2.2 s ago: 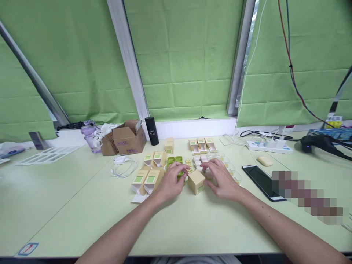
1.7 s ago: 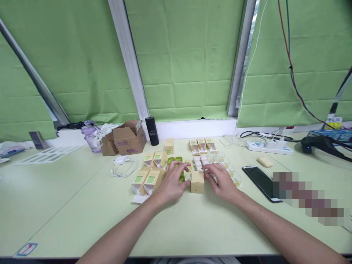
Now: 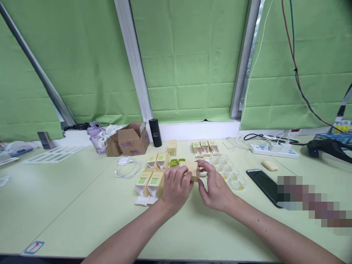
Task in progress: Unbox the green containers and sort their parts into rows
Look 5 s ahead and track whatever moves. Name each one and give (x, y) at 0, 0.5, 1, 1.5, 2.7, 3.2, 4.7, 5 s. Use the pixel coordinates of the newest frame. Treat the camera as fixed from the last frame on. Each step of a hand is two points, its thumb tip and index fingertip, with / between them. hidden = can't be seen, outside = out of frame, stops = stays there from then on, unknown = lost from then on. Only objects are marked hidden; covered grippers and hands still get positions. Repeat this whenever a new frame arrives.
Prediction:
green lid with white insert: hidden hidden hidden hidden (193, 170) (192, 170) (197, 172) (201, 170)
left hand: (187, 177)/(192, 175) (189, 178)/(196, 176) (190, 179)/(197, 173) (193, 180)/(199, 174) (190, 178)/(193, 163) (187, 178)/(189, 162) (190, 179)/(195, 165) (188, 177)/(193, 163)
right hand: (200, 180)/(198, 164) (202, 181)/(200, 165) (202, 181)/(200, 165) (201, 184)/(200, 165) (218, 170)/(205, 165) (206, 176)/(197, 173) (202, 171)/(204, 176) (206, 168)/(206, 172)

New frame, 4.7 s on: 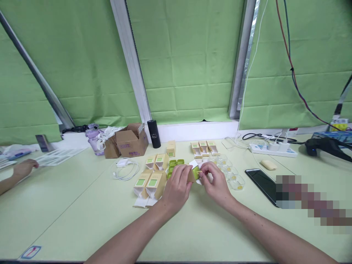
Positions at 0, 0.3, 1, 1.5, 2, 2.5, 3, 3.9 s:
small yellow carton with green label: (191, 174) (189, 172) (182, 157) (178, 161) (178, 158) (187, 154) (193, 156) (190, 158)
green lid with white insert: (196, 173) (200, 171) (203, 176) (200, 186) stops
clear plastic container base: hidden (195, 172) (202, 183) (200, 193) stops
left hand: (189, 180)/(193, 166) (187, 178)/(191, 163) (181, 165)/(173, 152) (174, 159)/(173, 156) (175, 159)/(176, 159) (182, 154)/(182, 155) (192, 169)/(187, 158) (190, 171)/(185, 160)
right hand: (200, 171)/(202, 177) (204, 168)/(205, 173) (203, 170)/(205, 174) (203, 182)/(202, 184) (199, 176)/(197, 174) (190, 160)/(187, 159) (196, 162)/(194, 159) (192, 166)/(192, 161)

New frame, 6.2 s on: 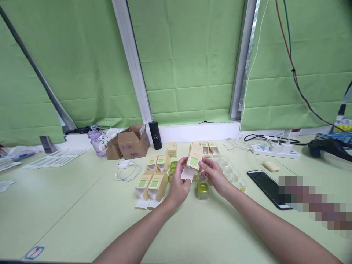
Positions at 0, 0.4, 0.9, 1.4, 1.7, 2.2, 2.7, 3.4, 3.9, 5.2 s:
small yellow carton with green label: (194, 158) (193, 159) (194, 160) (194, 161) (194, 160) (197, 163) (197, 164) (203, 169) (204, 169) (188, 151)
left hand: (190, 181)/(188, 158) (190, 172)/(186, 160) (184, 167)/(188, 160) (195, 174)/(187, 160) (192, 168)/(187, 162) (190, 166)/(187, 163) (189, 167)/(186, 164) (185, 173)/(194, 173) (185, 170)/(191, 169) (188, 147)/(183, 146)
right hand: (199, 162)/(197, 162) (197, 163)/(196, 163) (198, 162)/(198, 164) (198, 162)/(196, 163) (196, 163)/(195, 160) (196, 163)/(195, 161) (197, 164)/(194, 162) (205, 163)/(202, 157) unknown

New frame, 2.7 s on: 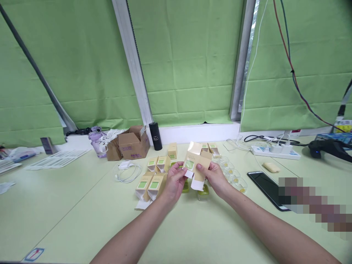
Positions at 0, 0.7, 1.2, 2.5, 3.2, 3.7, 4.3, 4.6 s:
small yellow carton with green label: (197, 165) (203, 170) (204, 170) (188, 152) stops
green lid with white insert: (203, 191) (203, 191) (203, 191) (203, 191) (203, 191) (203, 188) (195, 168) (196, 170)
clear plastic container base: (203, 197) (203, 197) (203, 197) (203, 197) (203, 197) (203, 196) (198, 175) (199, 176)
left hand: (189, 168)/(186, 165) (185, 174)/(194, 174) (186, 171)/(191, 170) (188, 148)/(183, 147) (193, 157)/(194, 153) (200, 196)/(206, 182) (194, 171)/(190, 163) (194, 172)/(192, 168)
right hand: (197, 165)/(194, 163) (205, 164)/(202, 158) unknown

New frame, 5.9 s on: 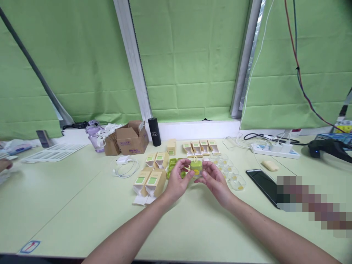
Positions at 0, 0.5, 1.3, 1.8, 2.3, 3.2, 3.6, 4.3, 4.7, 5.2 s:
green lid with white insert: (196, 166) (199, 164) (194, 171) (194, 173) (187, 163) (178, 158) (179, 159) (182, 161) (184, 166) (194, 161)
clear plastic container base: (196, 174) (200, 170) (197, 175) (198, 175) (199, 172) (230, 182) (227, 183) hidden hidden hidden
left hand: (196, 170)/(190, 163) (190, 165)/(188, 163) (192, 168)/(191, 167) (189, 170)/(190, 174) (182, 161)/(179, 164) (176, 160)/(173, 160) (177, 161)/(174, 160) (181, 164)/(179, 163) (183, 164)/(184, 165) (183, 160)/(183, 169)
right hand: (203, 172)/(203, 166) (207, 167)/(201, 167) (199, 177)/(201, 166) (196, 181)/(195, 167) (199, 178)/(199, 164) (231, 183)/(229, 186) (233, 187)/(230, 189) (210, 172)/(203, 162) (191, 169)/(184, 161) (199, 161)/(194, 161)

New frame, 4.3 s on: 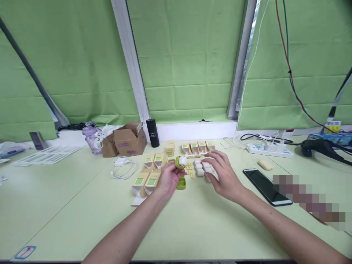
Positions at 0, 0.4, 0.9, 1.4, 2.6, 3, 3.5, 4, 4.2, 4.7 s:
green lid with white insert: (180, 162) (183, 167) (193, 162) (191, 166) (191, 166) stops
left hand: (179, 164)/(177, 164) (182, 165)/(182, 166) (182, 161)/(182, 170) (189, 171)/(187, 159) (192, 167)/(187, 163) (189, 164)/(186, 169) (185, 163)/(185, 166) (190, 167)/(189, 161) stops
right hand: (208, 172)/(202, 162) (190, 169)/(182, 162) (197, 161)/(193, 162) (197, 160)/(192, 163) (198, 163)/(194, 172) (193, 175)/(191, 167) (193, 172)/(192, 163) (194, 172)/(191, 164) (194, 172)/(192, 164) (193, 173)/(189, 163)

